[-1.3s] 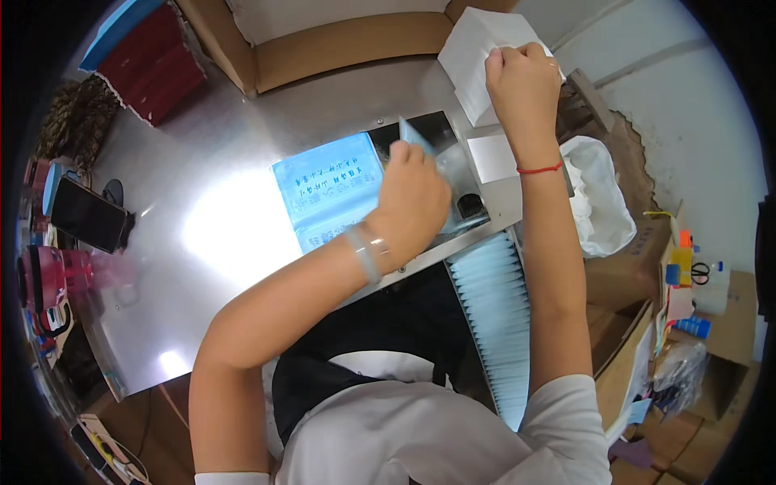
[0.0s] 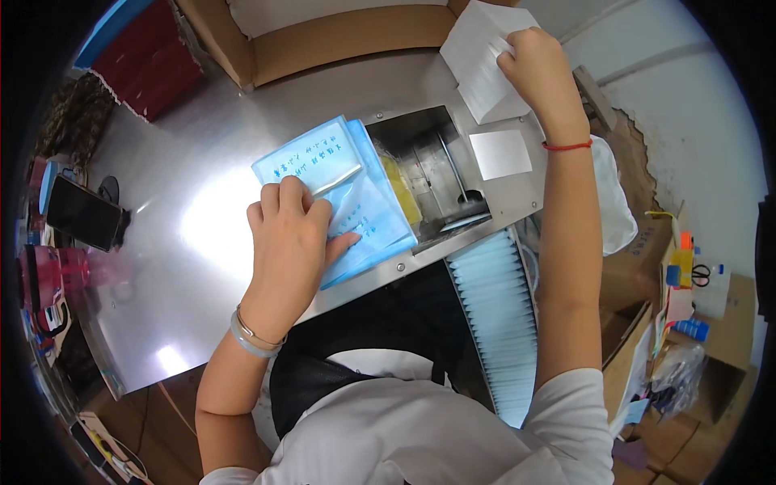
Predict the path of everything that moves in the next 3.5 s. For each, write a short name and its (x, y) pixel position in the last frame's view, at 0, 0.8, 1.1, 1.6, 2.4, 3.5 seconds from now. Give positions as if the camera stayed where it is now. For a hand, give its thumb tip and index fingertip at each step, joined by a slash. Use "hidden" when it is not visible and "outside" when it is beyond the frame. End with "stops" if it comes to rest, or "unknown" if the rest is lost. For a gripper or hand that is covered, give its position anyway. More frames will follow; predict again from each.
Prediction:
blue printed pouch: (323, 182) (384, 169) (410, 171) (446, 175) hidden hidden
blue printed pouch: hidden (293, 185) (293, 185) (293, 185) (307, 178) (341, 228)
white folded sheet: (500, 154) (502, 153) (542, 46) (524, 63) (493, 92) (321, 181)
stack of white folded sheets: (497, 82) (497, 82) (497, 82) (486, 113) (512, 125) (512, 125)
left hand: (340, 240)/(323, 213) (405, 193)/(389, 177) (422, 210)/(414, 180) (352, 249)/(333, 207) (298, 247)/(287, 202) (347, 240)/(317, 224)
right hand: (505, 45)/(513, 44) (522, 145)/(535, 147) (531, 36)/(545, 37) (488, 107)/(504, 85) (314, 246)/(318, 239) (348, 188)/(345, 181)

